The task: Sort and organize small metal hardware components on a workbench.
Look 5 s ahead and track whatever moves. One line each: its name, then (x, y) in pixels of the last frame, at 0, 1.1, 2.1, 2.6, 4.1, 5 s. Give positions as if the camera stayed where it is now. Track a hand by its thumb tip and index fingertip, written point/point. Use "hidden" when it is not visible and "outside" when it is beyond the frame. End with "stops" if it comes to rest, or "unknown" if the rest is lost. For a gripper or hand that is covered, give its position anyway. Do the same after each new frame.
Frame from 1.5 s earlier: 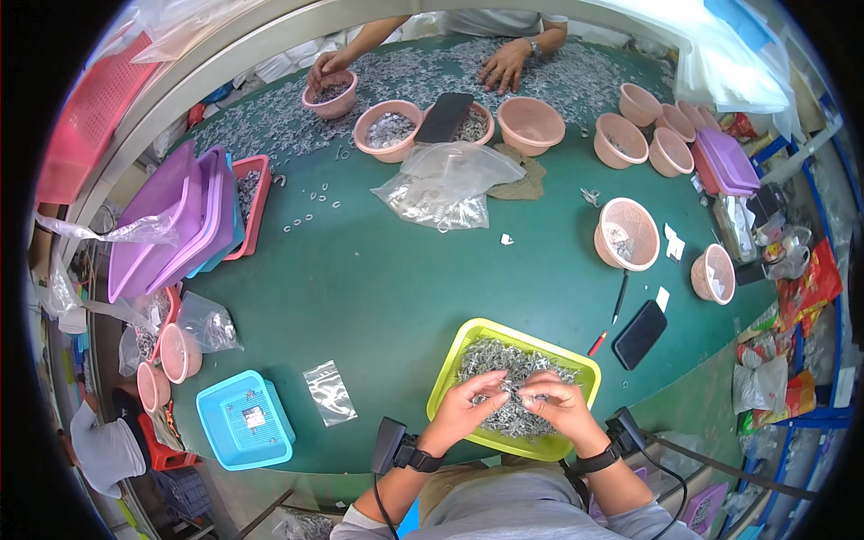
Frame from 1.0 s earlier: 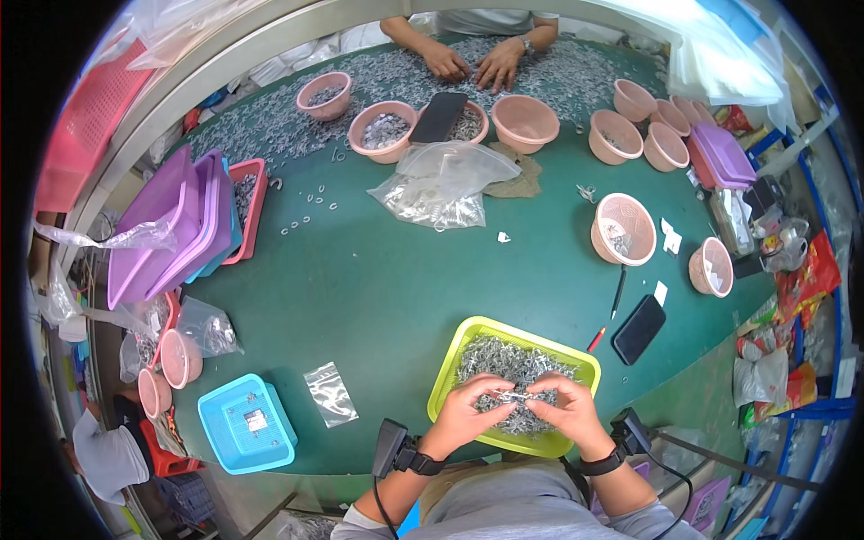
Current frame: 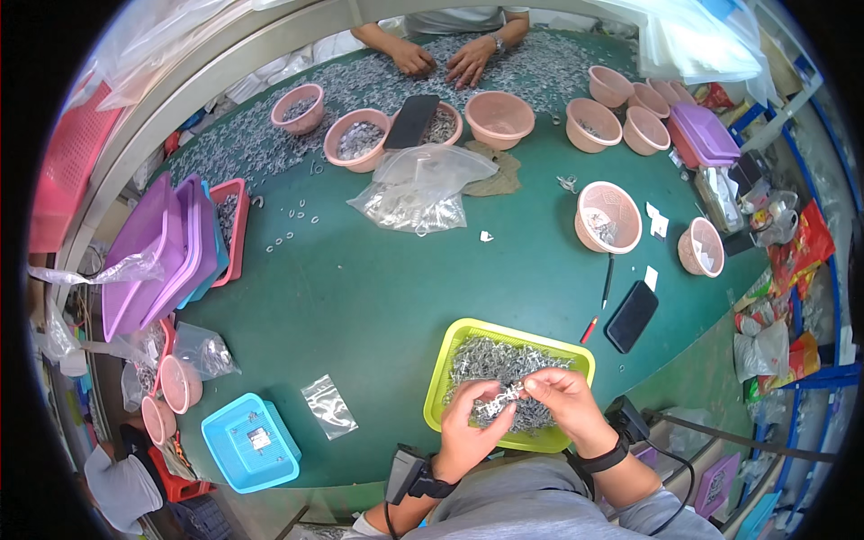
yellow-green plastic basket: (510, 385) (510, 385) (511, 386) (504, 408) (476, 294) (510, 526)
pile of silver metal parts: (508, 375) (508, 375) (508, 384) (506, 407) (464, 398) (464, 398)
left hand: (504, 403)/(493, 390) (497, 410)/(493, 404) (450, 406)/(428, 379) (418, 426)/(414, 407) (359, 309)/(366, 307) outside/(525, 525)
right hand: (529, 384)/(520, 386) (515, 398)/(508, 393) (582, 395)/(593, 381) (580, 385)/(581, 364) (551, 247)/(537, 255) (564, 485)/(543, 480)

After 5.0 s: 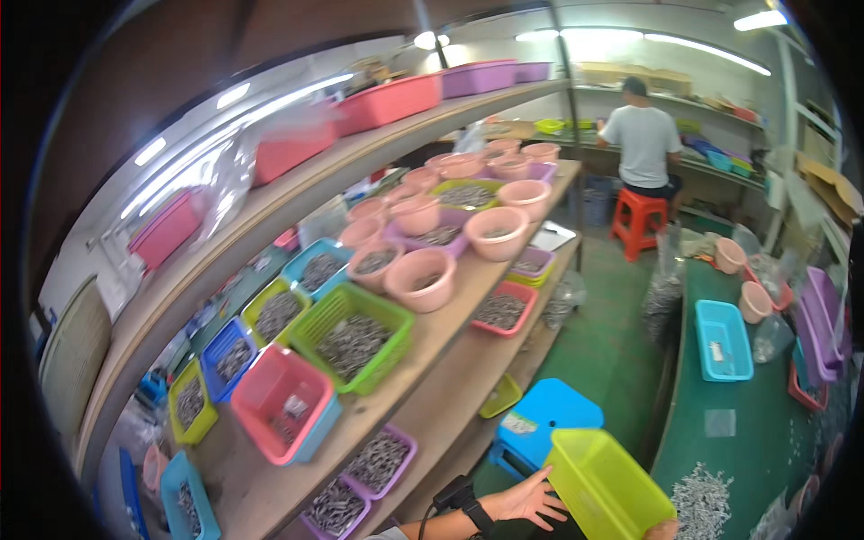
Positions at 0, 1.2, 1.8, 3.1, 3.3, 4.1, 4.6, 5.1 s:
yellow-green plastic basket: (607, 489) (476, 420) (444, 414) (425, 415) stops
pink rectangular basket: (282, 401) (282, 401) (282, 401) (223, 396) (209, 437) (227, 467) stops
left hand: (550, 469)/(570, 493) (503, 457)/(487, 440) outside (193, 428)/(198, 429) (181, 475)/(188, 479) (289, 475)/(266, 452) (277, 496)/(255, 476) (266, 524)/(251, 504)
right hand: outside/(647, 534) (560, 443)/(563, 412) (478, 415)/(474, 397) (551, 471)/(550, 471) (551, 474)/(551, 474) (537, 482)/(536, 480) (532, 487)/(531, 482) (317, 464)/(295, 448)

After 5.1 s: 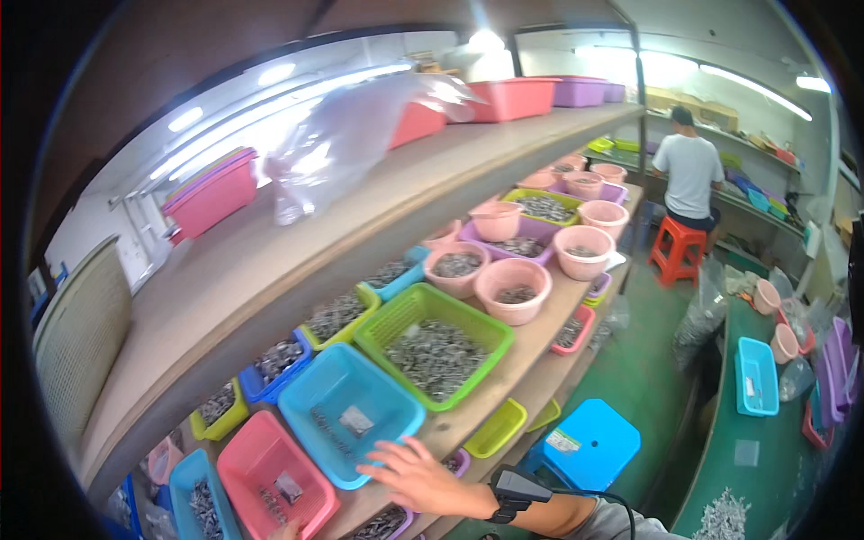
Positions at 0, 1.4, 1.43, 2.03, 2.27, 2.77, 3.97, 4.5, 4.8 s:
light blue rectangular basket: (350, 413) (366, 445) (366, 444) (342, 422) (342, 422) (342, 422) hidden hidden hidden
blue plastic stool: (590, 444) (590, 444) (590, 444) (590, 444) (590, 444) (590, 444) (568, 453) (623, 460) (618, 481)
left hand: outside/(297, 520) outside outside (257, 536)/(261, 534) outside outside (583, 510)/(583, 508) (620, 476)/(616, 478) (707, 444)/(706, 441)
right hand: (395, 487)/(373, 469) (413, 497)/(405, 501) (405, 493)/(396, 499) (439, 515)/(427, 514) outside outside outside outside outside

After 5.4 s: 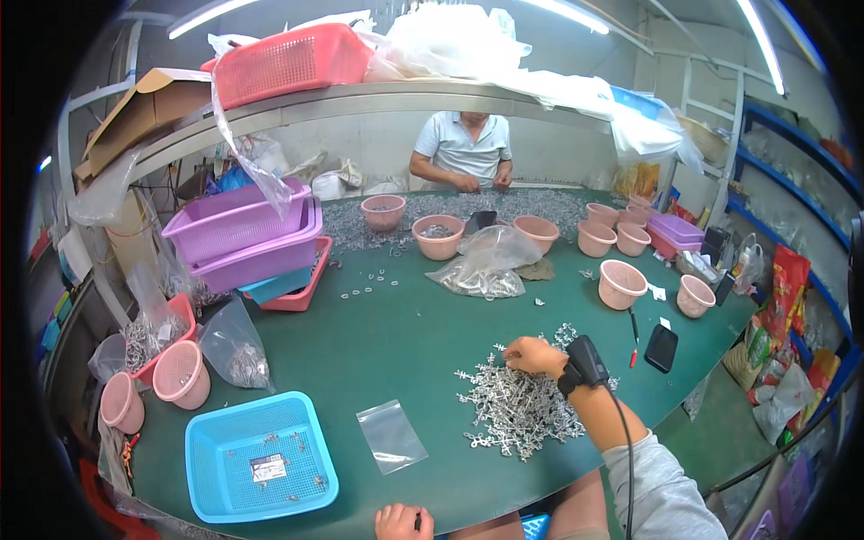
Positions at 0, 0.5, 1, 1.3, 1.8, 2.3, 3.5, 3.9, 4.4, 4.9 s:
pile of silver metal parts: (522, 400) (522, 400) (522, 400) (538, 389) (539, 391) (535, 391) (525, 386) stops
small silver metal strip: (501, 350) (469, 315) (463, 308) stops
left hand: (423, 513)/(420, 518) (466, 495)/(464, 493) (543, 402)/(533, 390) (509, 385)/(505, 366) (517, 375)/(510, 363) (488, 391)/(488, 369) (484, 453)/(500, 437) (453, 406)/(453, 391) (471, 396)/(478, 373) (453, 386)/(453, 369)
right hand: (510, 355)/(509, 348) (550, 345)/(551, 344) (559, 373)/(555, 369) (599, 403)/(598, 399) (605, 425)/(605, 421) (605, 429)/(604, 425) (611, 429)/(611, 426) (613, 425)/(611, 423) unknown

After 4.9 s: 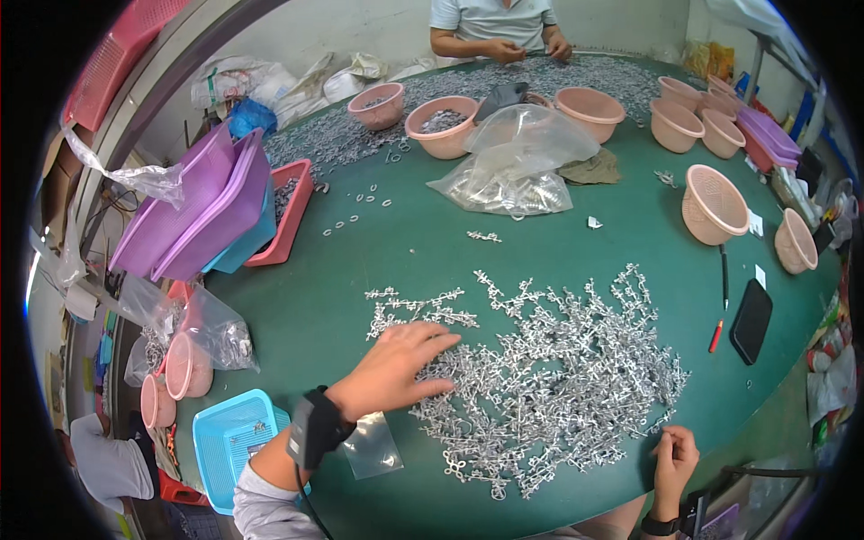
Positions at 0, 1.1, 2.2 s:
pile of silver metal parts: (556, 382) (546, 387) (578, 378)
left hand: (448, 379)/(452, 350) (407, 369)/(408, 362) (522, 410)/(520, 400)
right hand: (666, 436)/(666, 432) (668, 433)/(667, 430) (689, 427)/(686, 428)

